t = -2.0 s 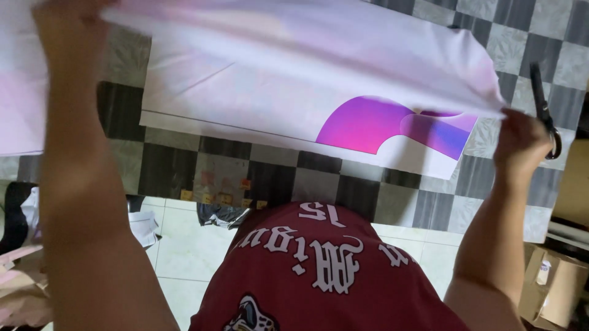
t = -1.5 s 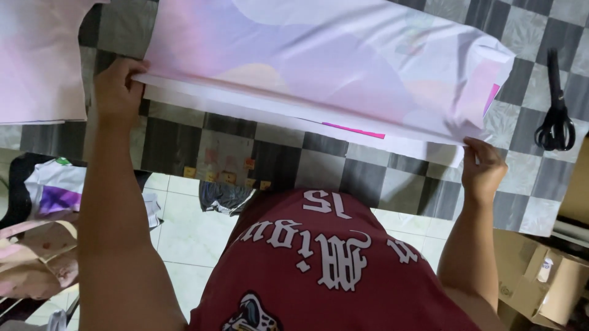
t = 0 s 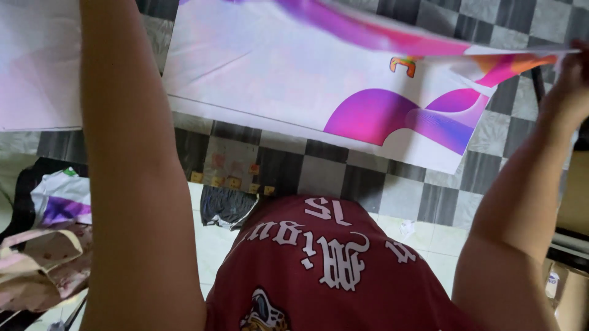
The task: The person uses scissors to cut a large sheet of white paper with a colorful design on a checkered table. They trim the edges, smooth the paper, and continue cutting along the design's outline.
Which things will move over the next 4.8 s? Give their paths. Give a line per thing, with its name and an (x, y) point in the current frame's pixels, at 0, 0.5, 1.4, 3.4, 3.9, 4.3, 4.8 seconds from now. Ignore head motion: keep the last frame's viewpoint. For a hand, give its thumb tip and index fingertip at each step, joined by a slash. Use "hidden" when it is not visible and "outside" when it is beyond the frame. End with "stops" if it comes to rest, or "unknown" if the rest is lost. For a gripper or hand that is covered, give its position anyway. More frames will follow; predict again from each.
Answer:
large white sheet with colorful design: (331, 78) (324, 77) (324, 91) (323, 81) (322, 90) (325, 93) (329, 95)
right hand: (573, 63)/(573, 44) (505, 116)/(505, 107) (449, 159)/(447, 156) (496, 106)/(497, 99) (457, 145)/(457, 142) (448, 157)/(448, 153) (447, 157)/(447, 153)

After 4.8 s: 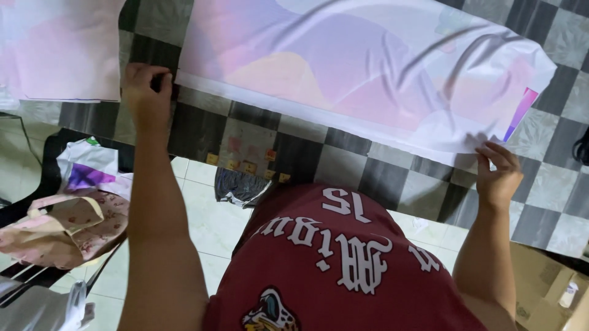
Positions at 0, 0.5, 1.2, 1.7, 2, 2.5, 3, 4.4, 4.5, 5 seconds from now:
large white sheet with colorful design: (359, 74) (361, 73) (363, 74) (362, 74) (357, 70) (344, 65) (347, 64) (355, 61) (357, 59) (369, 57)
right hand: (480, 150)/(481, 146) (483, 151)/(482, 147) (482, 155)/(480, 149) (482, 153)/(479, 148) (476, 158)/(480, 148) (481, 159)/(479, 154) (476, 162)/(469, 156) (499, 171)/(500, 159) (500, 162)/(506, 157) (492, 155)/(498, 156)

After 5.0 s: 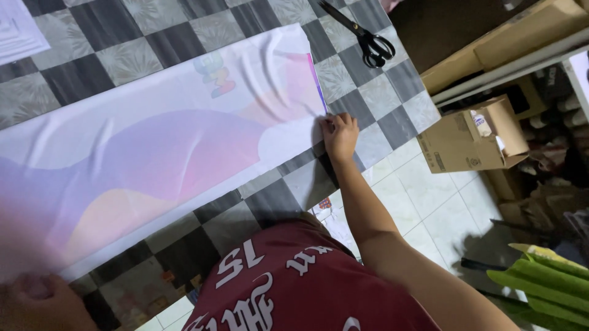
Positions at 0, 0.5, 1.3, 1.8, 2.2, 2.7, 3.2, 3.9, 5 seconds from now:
large white sheet with colorful design: (161, 149) (159, 142) (162, 143) (153, 147) (153, 145) (152, 144) (165, 146) (229, 129) (233, 129)
left hand: (45, 282)/(36, 278) (44, 279)/(36, 275) (42, 281)/(33, 279) (40, 279)/(29, 278) (40, 282)/(30, 278) (40, 282)/(35, 286) (52, 263)/(30, 264) (336, 130)/(332, 128) (337, 120)/(335, 125)
right hand: (322, 120)/(326, 118) (323, 123)/(327, 122) (328, 110)/(331, 109) (324, 97)/(327, 96) (320, 91)/(322, 92) (310, 81)/(313, 71) (329, 58)/(336, 39) (375, 64)/(379, 50) (379, 61)/(382, 48)

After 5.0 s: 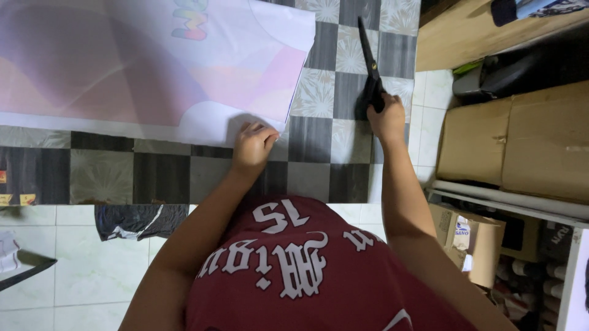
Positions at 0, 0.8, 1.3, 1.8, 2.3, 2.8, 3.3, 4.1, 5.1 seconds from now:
large white sheet with colorful design: (147, 72) (140, 69) (133, 62) (195, 72) (219, 76) (221, 78) (222, 71) (170, 64) (184, 88)
black scissors: (373, 70) (346, 74) (347, 77) (364, 77) (362, 83) (362, 83) (362, 83) (362, 83) (371, 94)
wooden door with metal knob: (474, 32) (474, 32) (474, 32) (474, 32) outside outside outside outside outside
left hand: (279, 136)/(275, 139) (278, 134)/(278, 133) (279, 138)/(278, 138) (281, 155)/(284, 141) (269, 147)/(270, 123) (265, 146)/(266, 125) (269, 141)/(266, 123) (275, 137)/(272, 117) (287, 139)/(284, 137)
right hand: (371, 107)/(382, 96) (365, 109)/(368, 90) (362, 112)/(367, 95) (388, 94)/(399, 90) outside outside outside outside (389, 118)/(387, 113)

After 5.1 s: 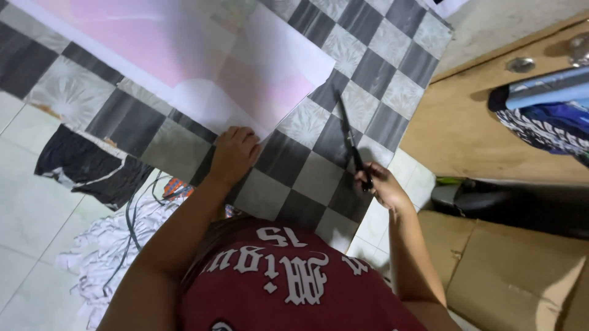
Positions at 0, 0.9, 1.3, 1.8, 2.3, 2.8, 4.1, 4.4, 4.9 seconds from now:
large white sheet with colorful design: (189, 51) (177, 25) (182, 30) (183, 32) (183, 32) (185, 33) (183, 30) (185, 29) (182, 20)
black scissors: (352, 145) (340, 118) (342, 108) (342, 104) (344, 104) (344, 107) (325, 95) (323, 98) (321, 103)
left hand: (260, 144)/(258, 140) (304, 100)/(300, 92) (304, 87)/(302, 86) (304, 88)/(302, 87) (305, 89)/(303, 88) (305, 89)/(303, 88) (305, 85)/(304, 84) (305, 83)/(303, 83) (265, 86)/(263, 79)
right hand: (358, 171)/(359, 168) (360, 138)/(355, 142) (366, 125)/(359, 129) (365, 119)/(359, 125) (366, 117)/(361, 122) (364, 122)/(362, 121) (345, 108)/(343, 117) (341, 113)/(339, 120) (335, 119)/(334, 123)

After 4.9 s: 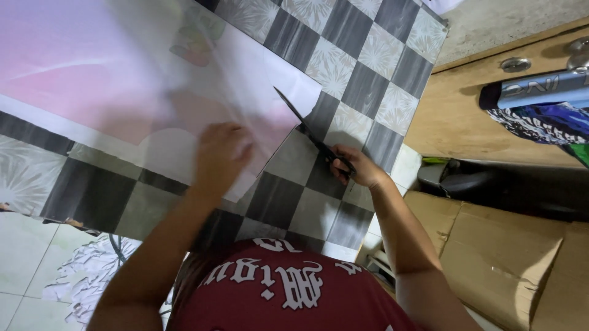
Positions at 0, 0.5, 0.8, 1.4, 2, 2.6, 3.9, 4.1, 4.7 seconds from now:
large white sheet with colorful design: (140, 81) (121, 82) (108, 75) (93, 63) (101, 64) (95, 59) (96, 56) stops
black scissors: (314, 139) (311, 139) (305, 132) (295, 129) (293, 133) (282, 120) (275, 118) stops
left hand: (252, 141)/(249, 134) (216, 215)/(214, 189) stops
right hand: (332, 161)/(329, 161) (328, 160)/(326, 158) (319, 152)/(319, 154) (307, 153)/(307, 155) (302, 157)/(304, 156) (292, 143)/(293, 147) (277, 136)/(278, 144) (274, 135)/(274, 147) (271, 138)/(274, 149)

